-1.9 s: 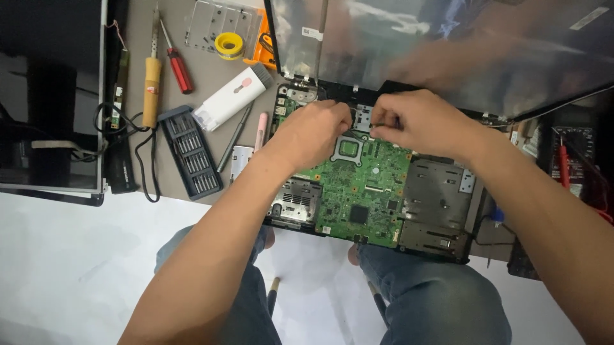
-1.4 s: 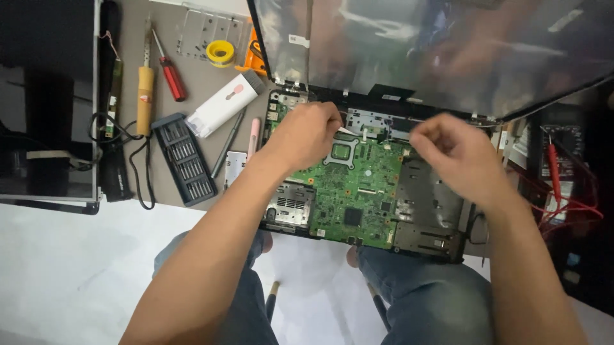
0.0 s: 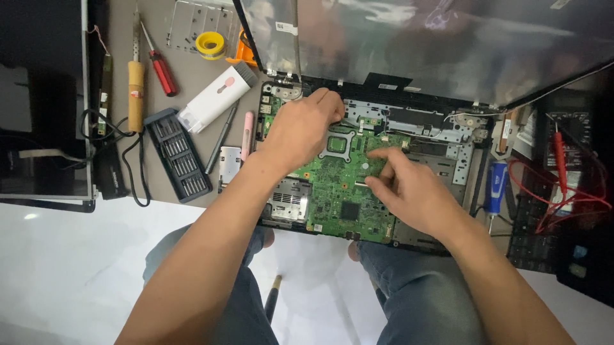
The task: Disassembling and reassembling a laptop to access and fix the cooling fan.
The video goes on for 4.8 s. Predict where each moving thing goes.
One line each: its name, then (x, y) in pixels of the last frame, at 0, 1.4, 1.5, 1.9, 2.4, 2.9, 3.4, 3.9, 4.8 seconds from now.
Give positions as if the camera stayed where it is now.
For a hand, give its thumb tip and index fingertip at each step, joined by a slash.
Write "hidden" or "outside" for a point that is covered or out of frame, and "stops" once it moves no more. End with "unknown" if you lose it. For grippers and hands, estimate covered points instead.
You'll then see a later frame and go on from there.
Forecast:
metal tweezers: (343, 125) (343, 124) (343, 123) (343, 123) (343, 122) (335, 121) (338, 122) (213, 101) (203, 75)
left hand: (335, 107)/(334, 116) (332, 110)/(331, 120) (333, 111)/(331, 120) (332, 110)/(332, 120) (330, 111)/(329, 120) (323, 106)/(322, 113) (324, 110)/(322, 118) (204, 118)/(195, 119) (183, 75)/(186, 65)
right hand: (377, 180)/(376, 155) (368, 173)/(365, 138) (367, 173)/(364, 137) (367, 173)/(365, 134) (378, 164)/(367, 130) (389, 167)/(387, 131) (378, 167)/(369, 134) (424, 164)/(422, 145) (416, 196)/(416, 178)

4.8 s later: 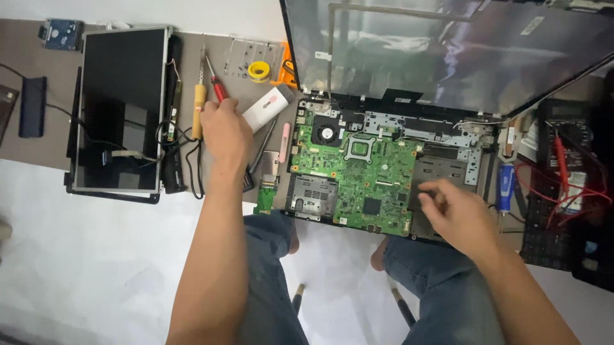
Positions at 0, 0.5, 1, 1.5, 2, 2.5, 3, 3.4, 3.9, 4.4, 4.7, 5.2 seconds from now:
gray precision screwdriver: (263, 147) (263, 147) (263, 147) (263, 147) (231, 104) (206, 68) (210, 70) (256, 109) (345, 183) (329, 196) (322, 200) (319, 202)
left hand: (234, 111)/(236, 104) (304, 143)/(302, 135) (375, 225)/(377, 169) (323, 178)/(322, 161) (263, 136)/(257, 133) (211, 73)/(209, 79) (213, 72)/(208, 74) (297, 150)/(298, 145) (342, 184)/(344, 177) (329, 202)/(329, 192) (323, 204)/(324, 196) (321, 203)/(325, 194)
right hand: (425, 202)/(425, 187) (415, 197)/(417, 195) (423, 210)/(419, 205) (417, 205)/(421, 203) (425, 201)/(427, 197) (430, 200)/(430, 190) (431, 198)/(430, 189) (394, 176)/(386, 160) (381, 173)/(369, 171) (377, 182)/(375, 181) (367, 193)/(362, 197) (367, 186)/(361, 200)

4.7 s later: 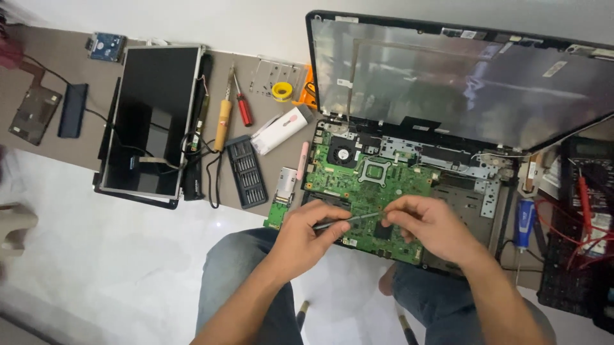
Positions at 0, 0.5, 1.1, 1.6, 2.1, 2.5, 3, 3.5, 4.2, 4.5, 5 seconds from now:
gray precision screwdriver: (345, 220) (343, 222) (345, 223) (345, 221) (346, 218) (334, 195) (313, 195) (340, 209) (320, 201) (323, 197) (327, 195)
left hand: (346, 224)/(347, 216) (344, 223)/(348, 214) (345, 224)/(347, 218) (343, 221)/(344, 220) (346, 214)/(345, 212) (332, 193)/(331, 192) (308, 192)/(310, 197) (344, 210)/(341, 207) (319, 202)/(319, 201) (330, 198)/(328, 197) (331, 194)/(327, 192)
right hand: (391, 215)/(385, 219) (391, 209)/(384, 222) (391, 210)/(384, 222) (390, 211)/(384, 218) (388, 205)/(380, 198) (394, 199)/(389, 183) (400, 198)/(391, 185) (400, 198)/(388, 188) (399, 199)/(389, 187) (399, 199)/(389, 187) (390, 196)/(382, 184)

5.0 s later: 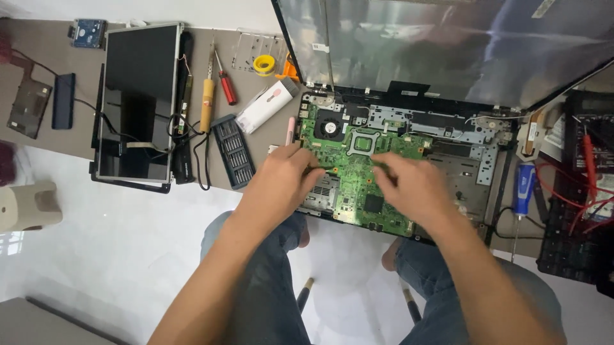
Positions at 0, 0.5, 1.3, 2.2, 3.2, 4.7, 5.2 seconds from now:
gray precision screwdriver: (311, 171) (308, 178) (326, 176) (321, 178) (307, 175) (341, 137) (347, 131)
left hand: (317, 170)/(313, 168) (305, 180)/(305, 176) (315, 178)/(313, 177) (313, 179)/(312, 184) (311, 176)/(310, 177) (328, 157)/(330, 154) (333, 170)/(349, 140)
right hand: (381, 169)/(374, 157) (347, 179)/(345, 176) (378, 158)/(361, 154) (361, 162)/(347, 157) (351, 181)/(348, 166) stops

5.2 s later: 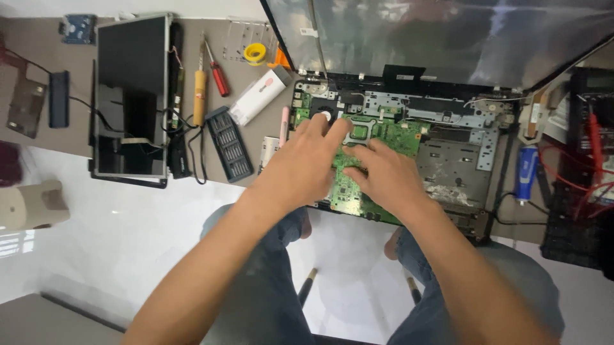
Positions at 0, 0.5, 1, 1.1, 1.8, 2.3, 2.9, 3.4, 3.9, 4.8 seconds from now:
gray precision screwdriver: (340, 119) (337, 120) (335, 121) (335, 121) (334, 122) (275, 92) (204, 56) (223, 37) (228, 44) (225, 103)
left hand: (327, 161)/(343, 129) (330, 149)/(311, 150) (322, 159)/(332, 157) (319, 157)/(329, 158) (328, 161)/(329, 149) (324, 148)/(320, 160) (204, 61)/(197, 59) (222, 43)/(216, 43) (227, 51)/(222, 51) (241, 94)/(237, 89)
right hand: (349, 168)/(347, 152) (347, 168)/(348, 158) (349, 169)/(353, 158) (349, 169)/(355, 159) (350, 169)/(352, 154) (350, 171)/(349, 153) (350, 175)/(348, 151) (351, 176)/(348, 152) (352, 177)/(349, 153) (352, 149)/(349, 137)

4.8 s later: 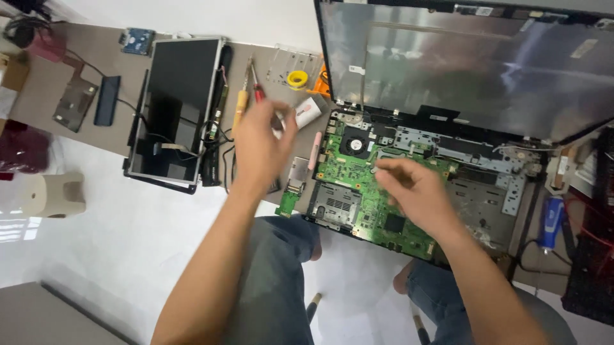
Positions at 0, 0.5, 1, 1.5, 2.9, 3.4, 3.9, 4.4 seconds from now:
gray precision screwdriver: (276, 123) (363, 185) (374, 182) (373, 184) (406, 210) (420, 207) (420, 206) (399, 200)
left hand: (292, 117)/(289, 112) (359, 191)/(359, 185) (372, 189)/(369, 186) (371, 189)/(370, 194) (403, 215)/(407, 208) (416, 209)/(419, 206) (417, 210)/(420, 205) (408, 202)/(409, 196)
right hand: (382, 178)/(379, 166) (396, 172)/(390, 167) (419, 158)/(407, 151) (416, 158)/(402, 152) (449, 192)/(459, 207) (440, 197)/(455, 209) (451, 202)/(441, 197) (444, 204)/(433, 203)

